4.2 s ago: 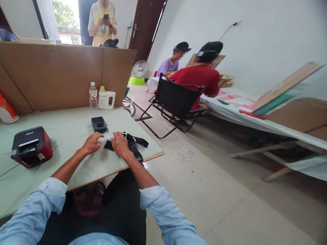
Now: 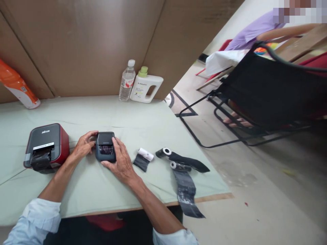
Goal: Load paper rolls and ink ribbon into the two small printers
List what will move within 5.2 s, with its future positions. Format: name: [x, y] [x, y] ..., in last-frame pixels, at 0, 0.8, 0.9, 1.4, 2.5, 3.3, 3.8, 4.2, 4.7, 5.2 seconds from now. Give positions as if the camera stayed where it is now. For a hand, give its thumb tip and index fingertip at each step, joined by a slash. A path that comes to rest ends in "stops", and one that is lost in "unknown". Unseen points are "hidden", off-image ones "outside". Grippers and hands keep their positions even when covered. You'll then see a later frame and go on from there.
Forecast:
white paper roll with short black tail: [144, 158] [144, 158] [144, 158] [144, 158] [144, 158] [144, 158] [144, 158] [142, 154] [154, 170] [132, 165]
left hand: [96, 143]/[99, 131] [99, 144]/[102, 132] [99, 146]/[102, 133] [98, 141]/[101, 130] [98, 135]/[100, 127] [99, 133]/[100, 126] [99, 133]/[100, 126] [99, 133]/[100, 126] [99, 134]/[100, 126] [99, 136]/[102, 130]
right hand: [103, 161]/[112, 136] [106, 153]/[105, 144] [107, 152]/[105, 145] [108, 145]/[105, 144] [154, 138]/[149, 137] [166, 149]/[162, 140] [164, 155]/[161, 155] [145, 155]/[146, 148] [158, 166]/[156, 161] [128, 160]/[128, 154]

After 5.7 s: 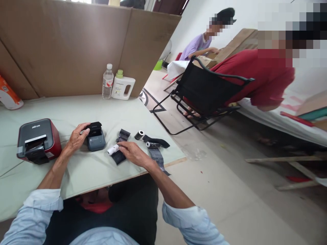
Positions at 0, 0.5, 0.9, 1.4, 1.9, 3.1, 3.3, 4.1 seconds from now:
white paper roll with short black tail: [115, 152] [112, 153] [113, 152] [112, 149] [112, 153] [96, 137] [94, 135] [93, 137]
right hand: [119, 148]/[115, 147] [118, 155]/[113, 148] [119, 152]/[112, 148] [115, 148]/[114, 152] [111, 155]/[108, 151] [100, 135]/[97, 137] [99, 136]/[94, 135] [97, 136]/[97, 140]

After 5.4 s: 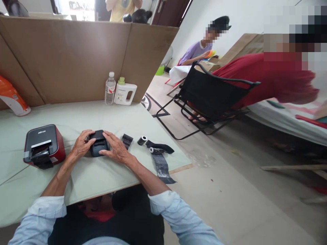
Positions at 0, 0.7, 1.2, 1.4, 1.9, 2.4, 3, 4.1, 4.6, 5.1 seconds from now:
small blue-gray printer: [99, 144] [96, 142] [94, 141] [94, 141] [94, 139] [110, 127] [118, 128] stops
small dark printed roll: [126, 141] [126, 141] [126, 141] [126, 141] [124, 140] [127, 146] [128, 150] [127, 156] stops
left hand: [94, 139]/[96, 134] [96, 152]/[94, 134] [95, 156]/[93, 135] [95, 156]/[92, 132] [94, 153]/[95, 129] [112, 140]/[112, 117] [113, 141]/[115, 126] [95, 200]/[100, 192] [58, 191]/[51, 178] [49, 206]/[46, 191]
right hand: [99, 152]/[100, 133] [98, 152]/[101, 133] [97, 152]/[100, 134] [102, 148]/[104, 134] [127, 137]/[123, 134] [129, 143]/[125, 138] [130, 147]/[127, 140] [128, 151]/[127, 147] [125, 153]/[125, 144] [125, 155]/[126, 145]

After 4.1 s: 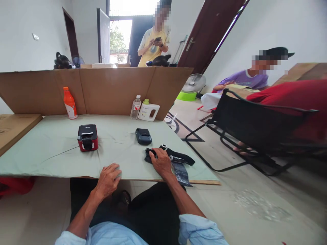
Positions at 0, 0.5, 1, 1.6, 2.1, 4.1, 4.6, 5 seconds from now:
red and black printer: [88, 137] [88, 137] [88, 137] [86, 138] [95, 137] [116, 141] stops
black ribbon roll with black strip: [87, 144] [87, 144] [87, 144] [87, 144] [94, 143] [116, 148] stops
left hand: [119, 180]/[124, 175] [93, 165]/[89, 157] [86, 173]/[84, 164] [87, 147]/[83, 137] [96, 150]/[90, 137] [109, 148]/[110, 140] stops
right hand: [151, 152]/[150, 149] [148, 153]/[149, 147] [148, 154]/[149, 147] [98, 148]/[103, 135] [96, 150]/[99, 134] [116, 155]/[123, 138] stops

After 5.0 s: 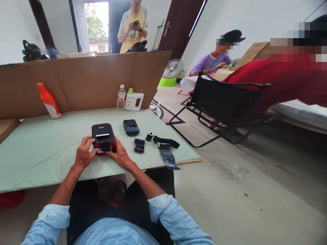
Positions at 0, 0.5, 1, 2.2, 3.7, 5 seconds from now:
black ribbon roll with black strip: [105, 145] [105, 145] [105, 145] [105, 145] [100, 126] [166, 124]
left hand: [98, 148]/[96, 141] [95, 148]/[96, 142] [95, 147]/[95, 141] [97, 134]/[96, 125] [102, 129]/[101, 130] [155, 122]/[157, 122]
right hand: [105, 151]/[111, 134] [105, 151]/[110, 134] [106, 150]/[111, 134] [110, 147]/[113, 133] [104, 123]/[99, 123] [187, 130]/[184, 133]

